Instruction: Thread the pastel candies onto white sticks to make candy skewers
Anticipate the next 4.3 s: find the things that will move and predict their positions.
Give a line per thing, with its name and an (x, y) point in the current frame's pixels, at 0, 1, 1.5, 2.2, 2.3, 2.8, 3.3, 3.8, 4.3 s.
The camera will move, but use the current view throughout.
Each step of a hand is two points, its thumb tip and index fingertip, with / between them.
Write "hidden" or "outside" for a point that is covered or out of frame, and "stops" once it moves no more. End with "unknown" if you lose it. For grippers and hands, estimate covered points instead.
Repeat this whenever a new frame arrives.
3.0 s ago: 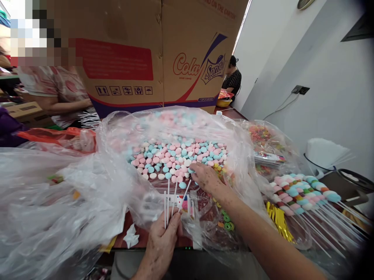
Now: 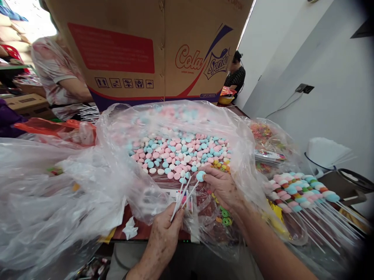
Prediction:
pastel blue candy: (200, 177) (186, 193) (186, 195) (187, 196) (187, 196) (187, 195) (189, 197) (190, 204) hidden
orange-green gummy ring: hidden hidden hidden hidden hidden hidden (200, 178) (193, 198) hidden
left hand: (183, 209)/(185, 223) (180, 211)/(184, 219) (180, 209)/(184, 215) (181, 209)/(184, 220) (181, 209)/(184, 220) (182, 209)/(183, 221) (183, 210)/(186, 220) (184, 213)/(188, 222) unknown
right hand: (202, 176)/(200, 170) (189, 197)/(178, 190) (213, 181)/(207, 181) (207, 179)/(206, 183) (205, 180)/(204, 184) (206, 182)/(201, 181) (201, 178)/(201, 176) (193, 201)/(189, 199) (194, 175)/(189, 175)

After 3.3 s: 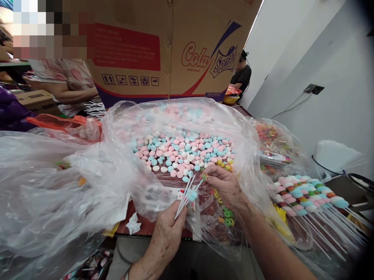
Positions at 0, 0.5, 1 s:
orange-green gummy ring: (203, 177) (196, 196) hidden
right hand: (205, 177)/(205, 175) (196, 199)/(192, 197) (197, 173)/(191, 174)

